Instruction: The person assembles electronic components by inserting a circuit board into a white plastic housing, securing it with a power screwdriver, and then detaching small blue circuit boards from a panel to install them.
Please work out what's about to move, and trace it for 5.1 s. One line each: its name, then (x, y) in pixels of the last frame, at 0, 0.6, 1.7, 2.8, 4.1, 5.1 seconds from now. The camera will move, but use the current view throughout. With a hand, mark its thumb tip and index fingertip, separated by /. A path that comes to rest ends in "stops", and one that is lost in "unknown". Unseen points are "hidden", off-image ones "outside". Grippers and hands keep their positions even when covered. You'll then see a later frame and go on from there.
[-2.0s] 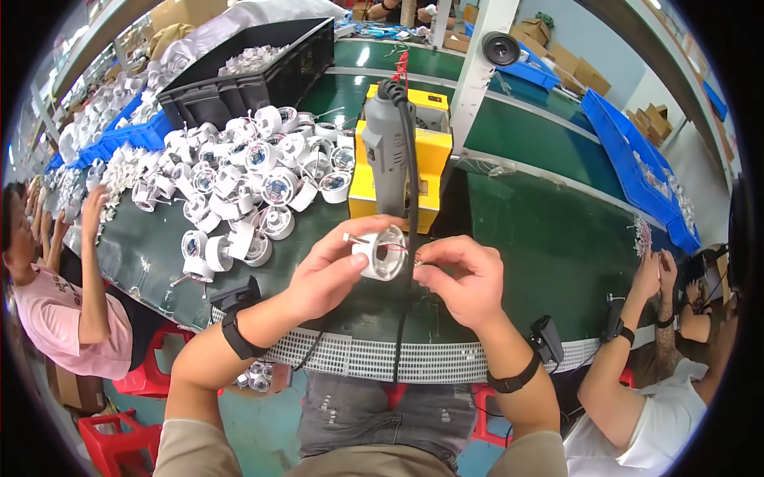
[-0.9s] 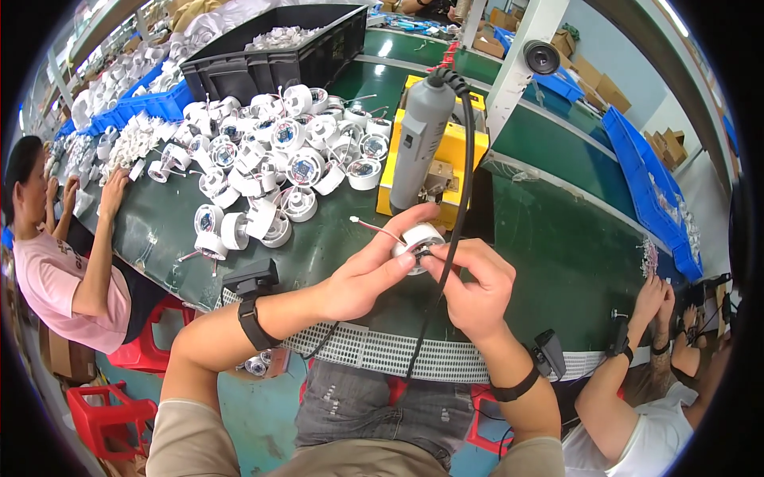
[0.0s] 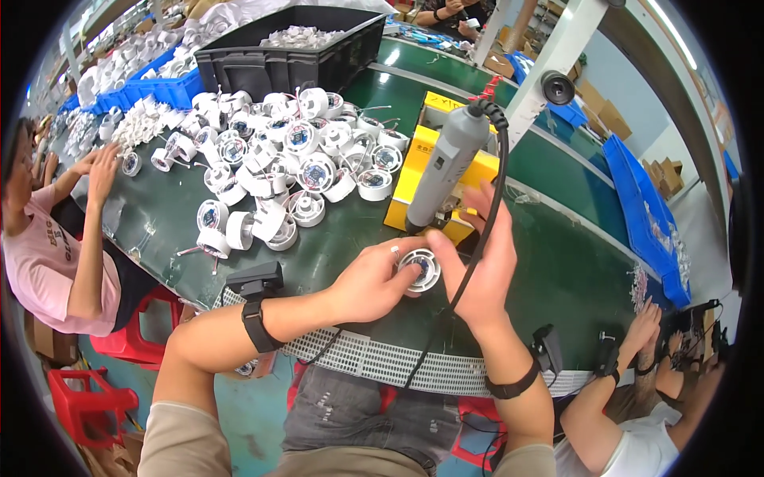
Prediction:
gray power screwdriver: (449, 161) (527, 142) (518, 193) (455, 180) (398, 146) (398, 146)
white round housing with wired circuit board: (418, 270) (415, 270) (412, 258) (374, 263) hidden hidden
white round housing with wired circuit board: hidden hidden (584, 264) (584, 264) (470, 254) (392, 246)
left hand: (419, 267)/(430, 243) (416, 265)/(423, 253) (411, 251)/(418, 246) (385, 250)/(400, 239) (387, 265)/(393, 248) (370, 242)/(379, 206)
right hand: (439, 232)/(478, 183) (502, 142)/(521, 120) (492, 190)/(504, 163) (406, 209)/(438, 178) (441, 273)/(487, 236) (412, 280)/(434, 234)

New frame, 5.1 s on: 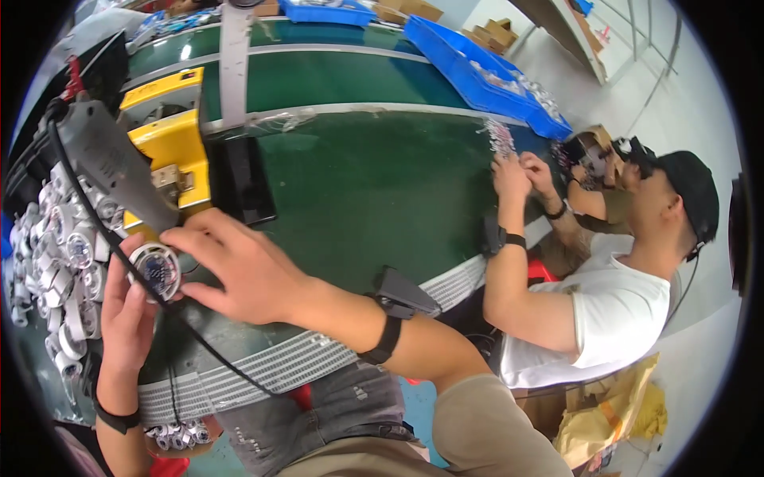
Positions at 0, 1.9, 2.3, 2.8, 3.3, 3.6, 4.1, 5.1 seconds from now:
gray power screwdriver: (113, 165) (206, 88) (215, 62) (202, 90) (185, 142) (183, 144) (188, 141) (201, 146)
white round housing with wired circuit board: (155, 272) (207, 275) (209, 273) (207, 272) (206, 273) hidden hidden (177, 269)
left hand: (139, 281)/(142, 234) (211, 273)/(219, 247) stops
right hand: (198, 290)/(176, 234) (168, 151)/(184, 96) (178, 98)/(202, 60) (173, 131)/(192, 94) (170, 179)/(182, 133) (170, 178)/(182, 133) (178, 174)/(188, 132) (179, 187)/(195, 142)

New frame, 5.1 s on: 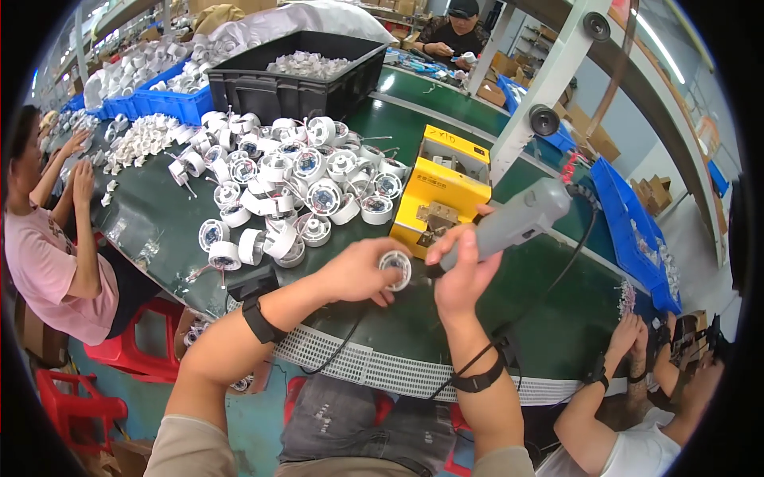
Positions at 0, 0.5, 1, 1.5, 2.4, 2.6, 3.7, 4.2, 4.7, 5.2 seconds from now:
gray power screwdriver: (511, 224) (461, 215) (461, 213) (456, 214) (453, 196) stops
white round housing with wired circuit board: (394, 271) (327, 193) hidden hidden hidden hidden hidden hidden hidden hidden
white round housing with wired circuit board: hidden hidden hidden hidden (533, 246) (533, 246) (419, 281) stops
left hand: (401, 273)/(409, 259) (326, 197)/(322, 159) (344, 202)/(355, 180) (382, 269)/(400, 238) (392, 264)/(403, 225) (403, 271)/(417, 240) (417, 302)/(439, 254) (411, 298)/(432, 237) (409, 290)/(436, 245) (414, 291)/(434, 240)
right hand: (464, 229)/(478, 205) (418, 234)/(438, 212) (411, 231)/(435, 211) (399, 239)/(423, 213) (466, 222)/(482, 213) (537, 219)/(558, 222) (420, 293)/(437, 253) (429, 290)/(435, 271) (429, 289)/(432, 278) (424, 291)/(437, 274)

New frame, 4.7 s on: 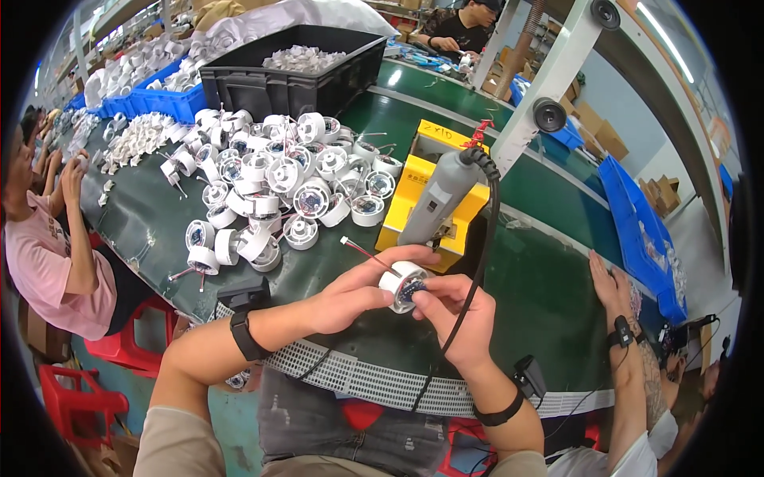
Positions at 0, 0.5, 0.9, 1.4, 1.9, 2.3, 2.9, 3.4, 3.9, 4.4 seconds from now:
gray power screwdriver: (439, 200) (439, 200) (439, 200) (439, 200) (429, 205) (530, 176) (504, 173) (495, 226) (473, 235) (466, 231)
left hand: (393, 299)/(426, 249) (399, 300)/(424, 244) (408, 298)/(426, 251) (403, 291)/(414, 260) (403, 292)/(408, 274) (404, 288)/(412, 279) (404, 286)/(410, 281) (404, 281)/(407, 276) stops
right hand: (417, 297)/(421, 285) (413, 297)/(426, 280) (415, 295)/(422, 262) (416, 289)/(420, 266) (419, 248)/(458, 204) (509, 175)/(524, 153) (482, 176)/(495, 157) (477, 231)/(488, 198) (455, 240)/(469, 208) (436, 243)/(452, 212)

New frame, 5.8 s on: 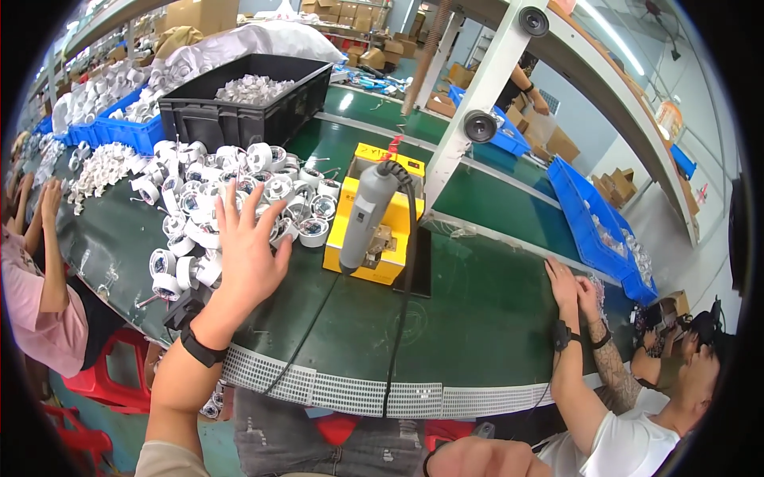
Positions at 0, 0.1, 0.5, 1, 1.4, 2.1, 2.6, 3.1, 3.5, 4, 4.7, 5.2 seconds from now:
left hand: (280, 237)/(280, 202) (283, 239)/(284, 207) (290, 237)/(294, 214) (300, 253)/(311, 239) (349, 313)/(361, 303) (353, 326)/(362, 318) (356, 326)/(362, 318) (352, 327)/(361, 317) (355, 329)/(364, 319) stops
right hand: outside outside outside (437, 249)/(426, 257) (408, 261)/(416, 256) (398, 269)/(400, 264) (397, 268)/(397, 265) (396, 268)/(396, 265) (397, 270)/(397, 268) stops

